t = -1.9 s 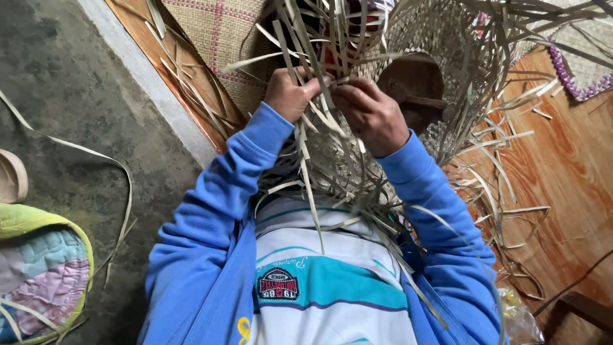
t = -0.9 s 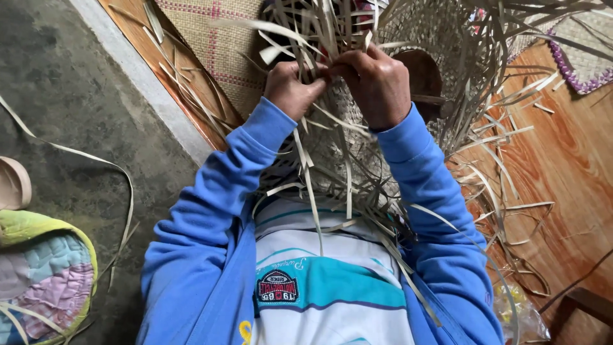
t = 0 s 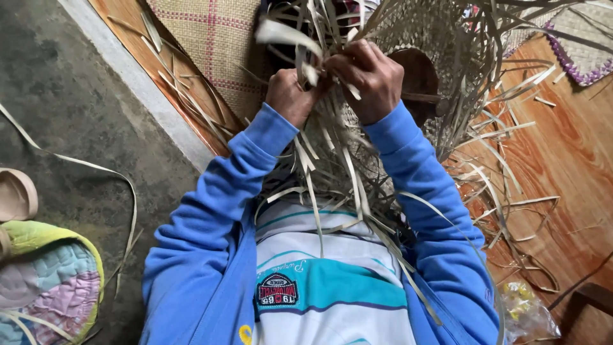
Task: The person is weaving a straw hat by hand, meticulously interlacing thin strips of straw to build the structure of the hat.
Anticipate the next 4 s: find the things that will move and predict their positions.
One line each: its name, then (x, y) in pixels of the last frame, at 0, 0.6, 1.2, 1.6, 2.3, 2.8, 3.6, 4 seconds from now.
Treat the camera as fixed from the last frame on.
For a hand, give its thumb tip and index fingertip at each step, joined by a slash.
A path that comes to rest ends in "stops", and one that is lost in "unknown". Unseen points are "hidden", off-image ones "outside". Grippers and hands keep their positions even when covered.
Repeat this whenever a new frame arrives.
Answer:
partly woven straw hat: (397, 101) (396, 103) (388, 101) (389, 99) (384, 104) (388, 99) (402, 102) (401, 97)
round wooden hat mold with handle: (417, 86) (408, 87) (402, 97) (403, 91) (415, 76) (403, 88) (421, 87) (410, 92)
left hand: (326, 86)/(326, 64) (333, 78)/(324, 79) (314, 54)/(298, 82) (270, 54)/(291, 78) (317, 68)/(292, 91) (320, 73)/(311, 87) (341, 78)/(333, 70) (324, 77)/(321, 73)
right hand: (330, 59)/(330, 60) (355, 107)/(340, 102) (315, 157)/(305, 140) (351, 151)/(339, 129) (328, 91)/(325, 76) (370, 123)/(320, 121) (340, 73)/(339, 64) (309, 103)/(311, 106)

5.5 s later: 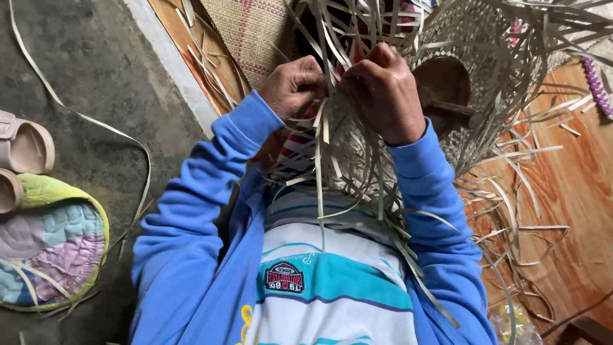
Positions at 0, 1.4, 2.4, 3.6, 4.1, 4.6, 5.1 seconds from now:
left hand: (322, 94)/(326, 93) (322, 94)/(324, 95) (322, 90)/(327, 88) (325, 84)/(326, 80) (339, 91)/(336, 86) (332, 81)/(332, 88) (341, 79)/(341, 84)
right hand: (341, 83)/(347, 78) (378, 102)/(371, 73) (327, 88)/(328, 89) (335, 90)/(339, 92) (342, 77)/(340, 71) (349, 95)/(345, 92) (351, 92)/(346, 87)

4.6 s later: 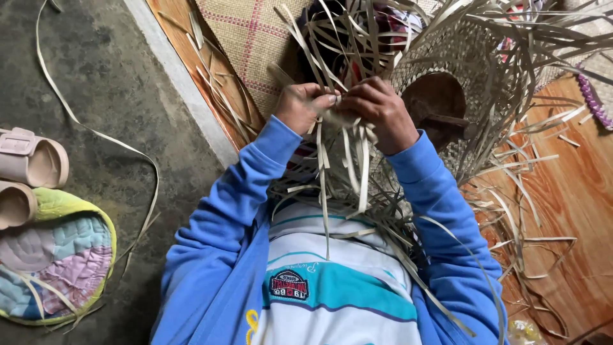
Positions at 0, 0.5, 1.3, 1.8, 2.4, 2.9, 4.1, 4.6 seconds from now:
left hand: (332, 96)/(332, 102) (340, 94)/(341, 98) (338, 99)/(339, 88) (334, 98)/(338, 89) (357, 107)/(349, 98) (351, 97)/(346, 81) (346, 99)/(345, 92) (341, 98)/(342, 89)
right hand: (348, 108)/(344, 105) (349, 105)/(344, 100) (349, 88)/(351, 83) (346, 96)/(345, 81) (357, 83)/(355, 78) (349, 82)/(357, 79) (363, 94)/(366, 86) (360, 83)/(363, 81)

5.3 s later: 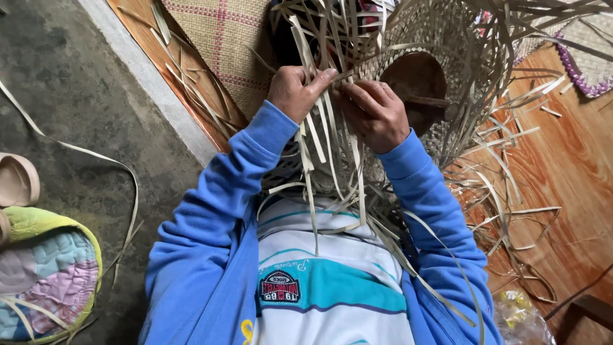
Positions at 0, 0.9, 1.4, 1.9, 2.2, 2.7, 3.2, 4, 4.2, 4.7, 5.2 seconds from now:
partly woven straw hat: (404, 103) (407, 106) (407, 103) (409, 104) (409, 104) (409, 104) (409, 103) (411, 102) (413, 102) (420, 101) (423, 101)
round wooden hat mold with handle: (417, 90) (433, 89) (421, 88) (435, 89) (433, 87) (428, 89) (429, 88) (431, 89) (439, 91) (430, 92) (429, 95)
left hand: (333, 73)/(323, 89) (336, 78)/(327, 70) (335, 73)/(330, 79) (339, 75)/(331, 81) (338, 72)/(334, 67) (332, 75)/(334, 74) (334, 76)/(333, 73) (341, 69)/(328, 79) (343, 73)/(342, 66) (345, 70)/(343, 63) (346, 67)/(335, 65)
right hand: (341, 104)/(333, 94) (345, 64)/(349, 56) (343, 91)/(339, 88) (345, 41)/(360, 44) (342, 60)/(352, 54) (348, 52)/(357, 54) (348, 77)/(347, 72) (348, 47)/(351, 49) (356, 51)/(374, 48) (359, 76)/(359, 77) (366, 94)/(356, 88)

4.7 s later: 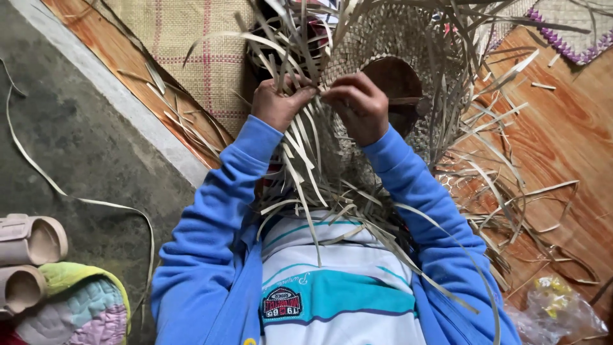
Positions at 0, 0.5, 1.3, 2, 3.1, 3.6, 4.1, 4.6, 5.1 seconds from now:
partly woven straw hat: (388, 103) (392, 103) (385, 108) (379, 106) (377, 106) (380, 107) (370, 104) stops
round wooden hat mold with handle: (396, 94) (395, 97) (386, 100) (379, 98) (379, 98) (381, 99) (374, 101) (368, 101) (373, 99)
left hand: (315, 91)/(312, 85) (316, 88)/(306, 88) (316, 94)/(305, 90) (317, 123)/(306, 124) (299, 115)/(284, 120) (296, 124)/(287, 126) (295, 112)/(287, 116) (239, 135)/(263, 124) (294, 124)/(288, 127)
right hand: (324, 94)/(323, 95) (333, 108)/(322, 105) (390, 98)/(410, 89) (393, 93)/(400, 88) (383, 110)/(391, 115) (389, 113)/(397, 115) (306, 192)/(285, 175) (308, 185)/(289, 182) (316, 171)/(302, 160)

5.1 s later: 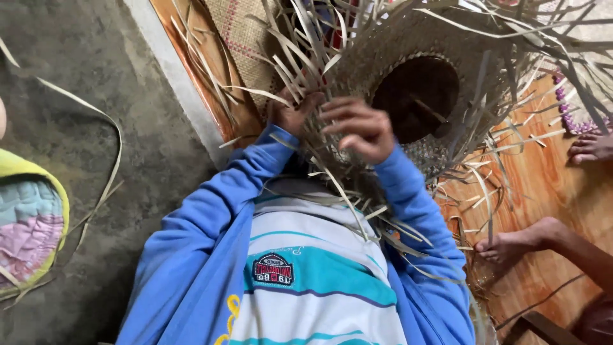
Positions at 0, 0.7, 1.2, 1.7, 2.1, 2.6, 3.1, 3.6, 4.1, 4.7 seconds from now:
partly woven straw hat: (407, 101) (417, 102) (421, 105) (417, 104) (416, 110) (422, 105) (413, 107) (416, 111) (420, 106) (420, 104)
round wooden hat mold with handle: (416, 98) (427, 97) (424, 104) (442, 102) (444, 102) (423, 101) (421, 100) (423, 107) (443, 99) (427, 103)
left hand: (326, 89)/(316, 89) (339, 87)/(328, 81) (341, 80)/(332, 85) (334, 75)/(313, 94) (335, 89)/(299, 107) (340, 92)/(321, 89) (339, 90)/(303, 108) (339, 89)/(305, 107) (342, 92)/(324, 87) (328, 73)/(317, 87)
right hand: (342, 147)/(327, 130) (350, 84)/(346, 75) (327, 155)/(310, 132) (403, 72)/(405, 56) outside (479, 57)/(489, 27) (458, 53)/(459, 34) (433, 52)/(434, 30) (373, 91)/(379, 61) (323, 149)/(317, 132)

